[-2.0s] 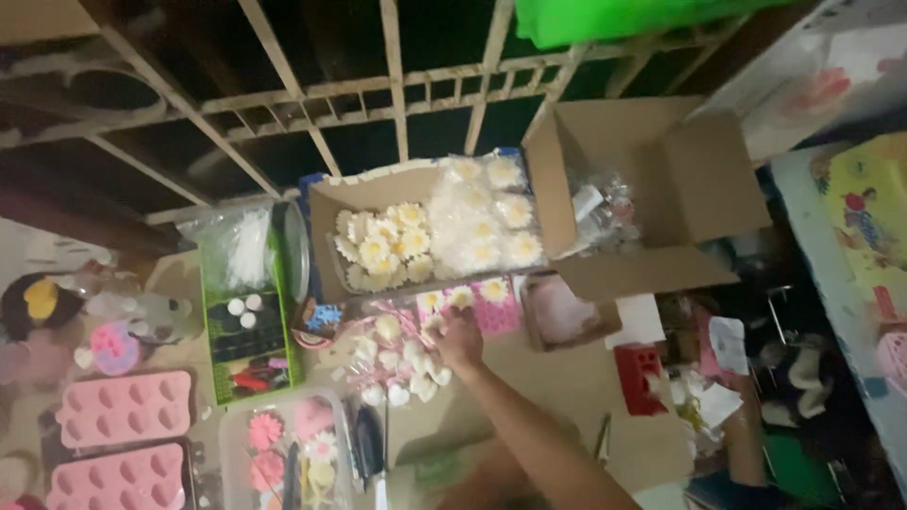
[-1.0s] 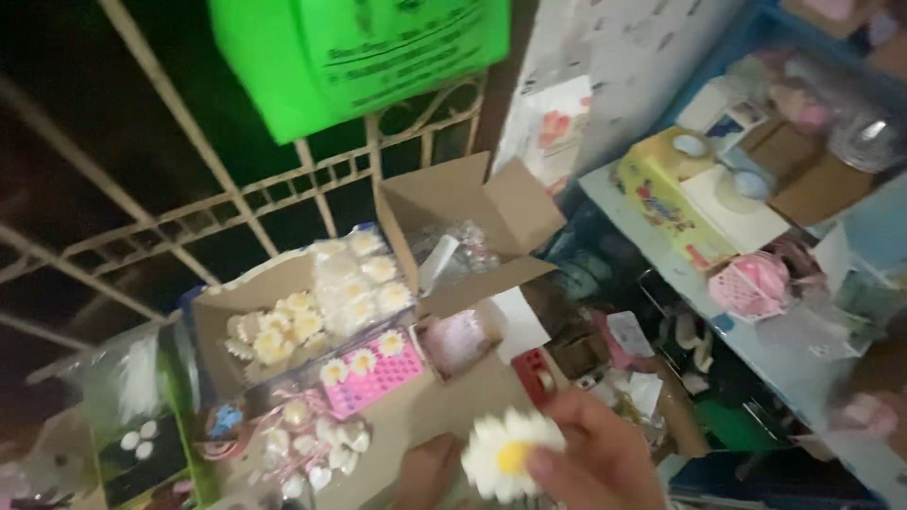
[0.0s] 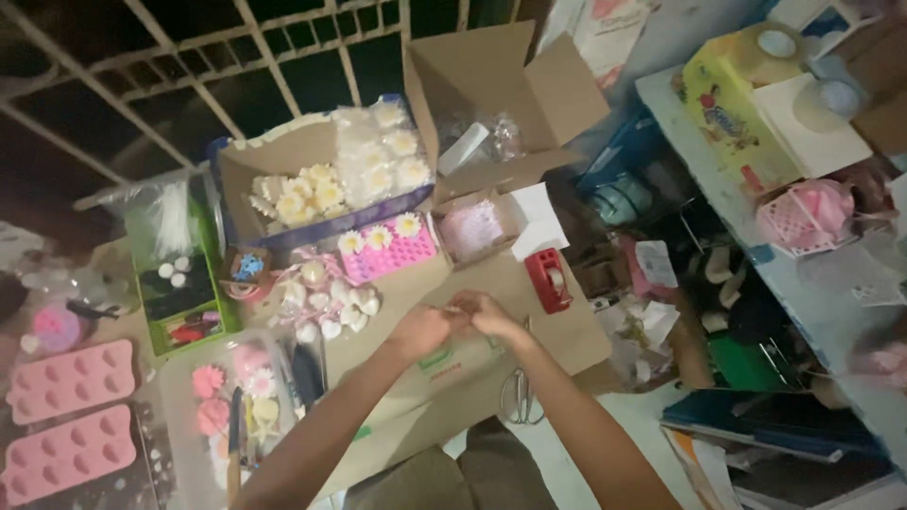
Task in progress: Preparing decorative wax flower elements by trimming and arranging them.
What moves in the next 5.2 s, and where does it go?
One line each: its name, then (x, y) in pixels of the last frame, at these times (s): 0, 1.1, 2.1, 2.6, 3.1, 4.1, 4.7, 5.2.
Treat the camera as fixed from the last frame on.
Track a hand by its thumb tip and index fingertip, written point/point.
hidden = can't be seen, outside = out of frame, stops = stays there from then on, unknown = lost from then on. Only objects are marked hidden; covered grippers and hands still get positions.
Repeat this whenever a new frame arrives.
white wax daisy with yellow center: (453, 310) (451, 347) (458, 347) (458, 342) (459, 336) (449, 341) (447, 334) (443, 329)
metal scissors: (520, 380) (520, 380) (520, 380) (520, 380) (520, 380) (546, 369) (526, 364) (471, 375)
left hand: (452, 330)/(465, 319) (459, 326)/(465, 332) (454, 334)/(458, 334) (454, 330)/(454, 329) (461, 343)/(458, 340) (452, 328)/(450, 327) (448, 321)/(446, 325) (443, 315)/(445, 319)
right hand: (463, 315)/(453, 302) (454, 359)/(458, 319) (462, 356)/(463, 344) (461, 349)/(459, 336) (462, 352)/(467, 335) (548, 402)/(568, 366) (540, 390)/(543, 355) (483, 404)/(492, 368)

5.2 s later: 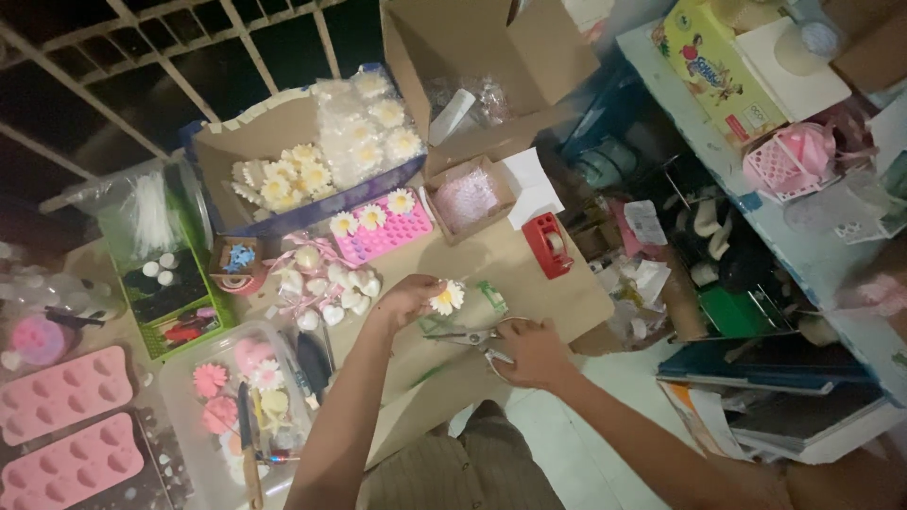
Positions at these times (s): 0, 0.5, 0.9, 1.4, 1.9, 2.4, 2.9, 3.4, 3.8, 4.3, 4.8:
white wax daisy with yellow center: (446, 296) (443, 251) (490, 251) (513, 273) (581, 294) (677, 337) (661, 375) (621, 352) (597, 288) (600, 311) (604, 317)
metal scissors: (479, 339) (515, 347) (521, 331) (596, 355) stops
left hand: (446, 283)/(447, 287) (435, 240)/(444, 244) (477, 233)/(490, 240) (502, 254)/(514, 258) (584, 263)/(601, 278) (691, 307)/(671, 296) (641, 312)/(664, 366) (609, 340)/(623, 318) (596, 302)/(587, 274) (597, 326)/(594, 291) (603, 330)/(608, 294)
right hand: (495, 365)/(500, 330) (504, 354)/(519, 348) (516, 340)/(529, 343) (551, 319)/(522, 279) (596, 314)/(571, 293) (680, 302)/(681, 285) (697, 368)/(701, 342) (653, 337)/(649, 308) (642, 308)/(662, 290) (658, 299)/(665, 300) (608, 296)/(613, 290)

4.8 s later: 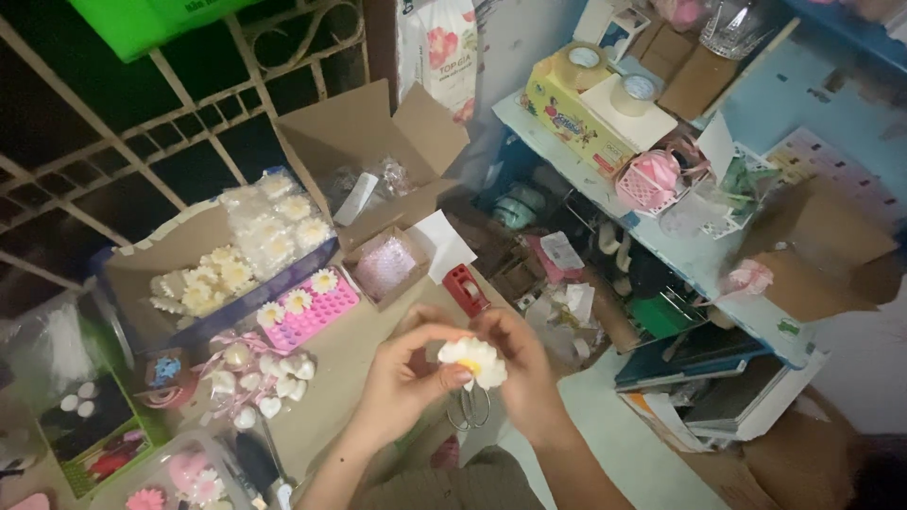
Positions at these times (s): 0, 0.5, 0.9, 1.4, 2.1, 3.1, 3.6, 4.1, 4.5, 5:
white wax daisy with yellow center: (472, 363) (455, 362) (472, 339) (464, 357) (457, 375) (315, 352) (238, 286) hidden hidden hidden
left hand: (469, 376)/(468, 342) (456, 379)/(456, 295) (472, 370)/(431, 266) (470, 376)/(414, 298) (463, 397)/(449, 324) (316, 359)/(310, 333) (236, 280)/(232, 268) (250, 291)/(251, 281) (151, 444)/(159, 449) (317, 489)/(317, 487)
right hand: (476, 343)/(479, 337) (481, 358)/(468, 352) (490, 359)/(490, 340) (489, 368)/(489, 318) (465, 333)/(465, 335) (391, 370)/(380, 376) unknown

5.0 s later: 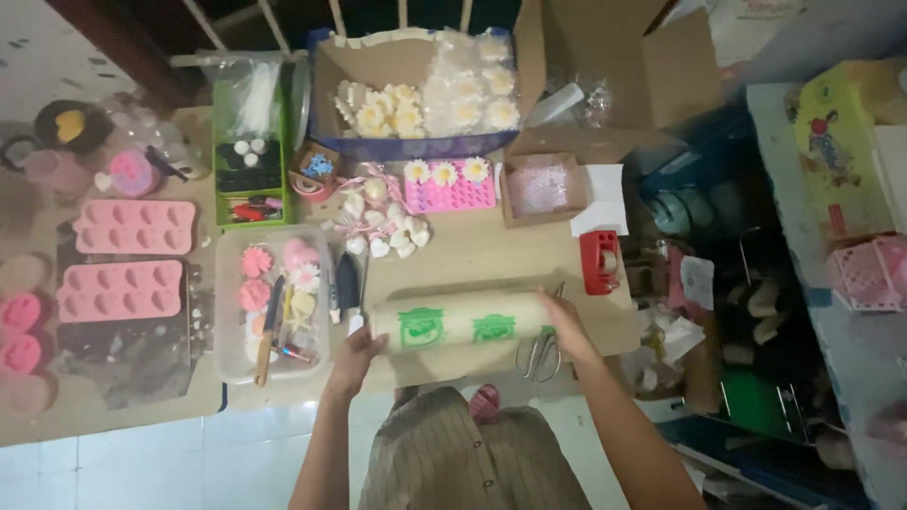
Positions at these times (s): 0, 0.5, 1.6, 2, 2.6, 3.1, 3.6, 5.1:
white wax daisy with yellow center: (475, 170) (475, 170) (475, 170) (475, 170) (475, 170) (475, 170) (473, 149) (443, 232)
roll of cling film with green print: (459, 323) (480, 304) (480, 296) (478, 290) (466, 276) (469, 295) (469, 307) (469, 307)
left hand: (380, 331)/(378, 329) (403, 310)/(405, 305) (404, 283)/(401, 274) (402, 280)/(402, 279) (398, 260)/(400, 266) (400, 267)/(404, 269) (397, 284)/(397, 283) (403, 258)/(405, 253)
right hand: (539, 291)/(530, 296) (448, 302)/(450, 285) (420, 282)/(417, 277) (433, 286)/(432, 279) (541, 257)/(559, 264) (484, 220)/(495, 211) (461, 163)/(490, 140) (451, 228)/(448, 212)

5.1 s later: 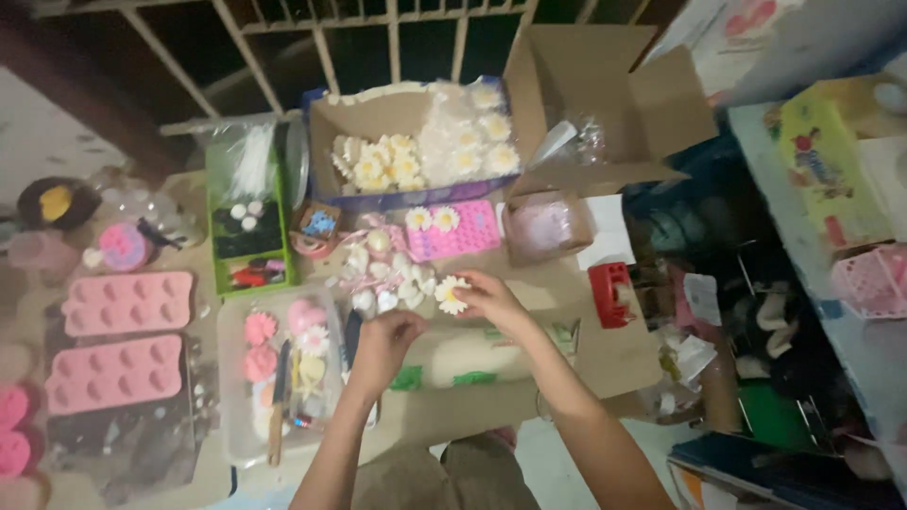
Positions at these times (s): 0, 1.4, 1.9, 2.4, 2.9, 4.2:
white wax daisy with yellow center: (452, 295) (427, 342) (427, 343) (427, 352) (435, 349) (429, 344)
metal scissors: (567, 361) (567, 361) (567, 361) (567, 361) (566, 400) (510, 377)
left hand: (414, 327)/(416, 322) (412, 332)/(414, 328) (425, 337)/(420, 332) (423, 337)/(424, 346) (428, 334)/(438, 338) (433, 336)/(429, 325)
right hand: (459, 290)/(454, 272) (430, 352)/(416, 330) (434, 357)/(434, 346) (573, 358)/(578, 349) (561, 407)/(580, 408) (522, 425)/(536, 367)

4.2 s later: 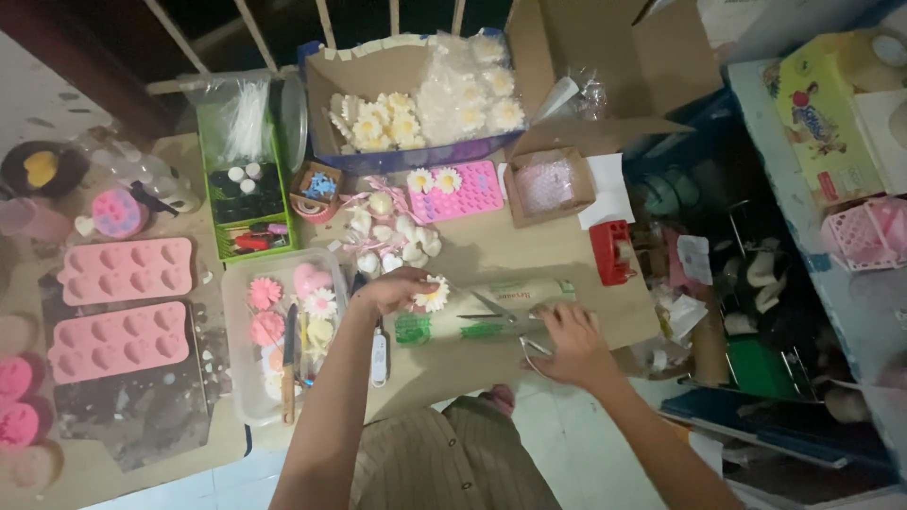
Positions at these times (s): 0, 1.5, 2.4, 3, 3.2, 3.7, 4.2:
white wax daisy with yellow center: (431, 293) (488, 239) (561, 234) (585, 278) (566, 275) (540, 293) (522, 264)
metal scissors: (513, 320) (566, 318) (606, 322) stops
left hand: (435, 284)/(429, 276) (482, 237)/(484, 231) (555, 220)/(564, 216) (576, 257)/(565, 246) (555, 258)/(568, 255) (525, 272)/(543, 257) (525, 276)/(512, 241)
right hand: (526, 364)/(538, 309) (560, 334)/(577, 339) (590, 256)/(584, 258) (578, 270)/(578, 239) (579, 279)/(572, 251) (568, 275)/(562, 258) (554, 282)/(569, 265)

